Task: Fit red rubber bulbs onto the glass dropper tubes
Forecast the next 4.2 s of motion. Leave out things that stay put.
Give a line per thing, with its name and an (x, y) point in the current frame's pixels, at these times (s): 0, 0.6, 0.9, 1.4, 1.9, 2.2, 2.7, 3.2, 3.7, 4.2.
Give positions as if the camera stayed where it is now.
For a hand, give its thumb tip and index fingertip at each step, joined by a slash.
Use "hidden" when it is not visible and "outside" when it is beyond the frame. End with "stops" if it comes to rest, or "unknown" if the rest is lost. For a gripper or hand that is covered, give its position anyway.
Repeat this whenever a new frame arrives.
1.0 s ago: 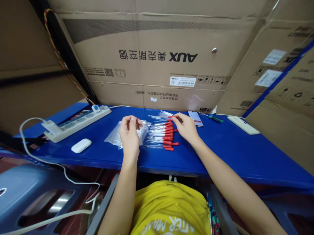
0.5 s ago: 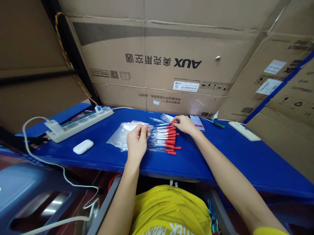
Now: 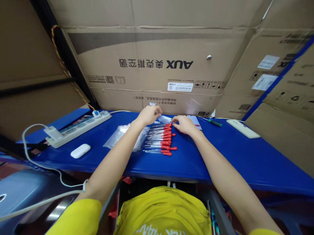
clear glass dropper tube: hidden (161, 120) (158, 118) (164, 117) (167, 110) (162, 112) (155, 115) stops
red rubber bulb: hidden hidden (179, 125) (180, 118) (178, 111) (172, 113) (163, 117) stops
left hand: (159, 115)/(161, 114) (156, 124)/(159, 125) (155, 120)/(156, 119) (166, 118)/(164, 117) (169, 109)/(165, 110) (149, 96)/(151, 108) (141, 102)/(142, 111) (141, 105)/(142, 112) (138, 105)/(142, 113) (141, 105)/(142, 114)
right hand: (175, 124)/(171, 123) (181, 126)/(177, 126) (182, 128)/(178, 129) (181, 118)/(179, 120) (177, 110)/(179, 110) (170, 112)/(172, 112) (161, 120)/(164, 121) stops

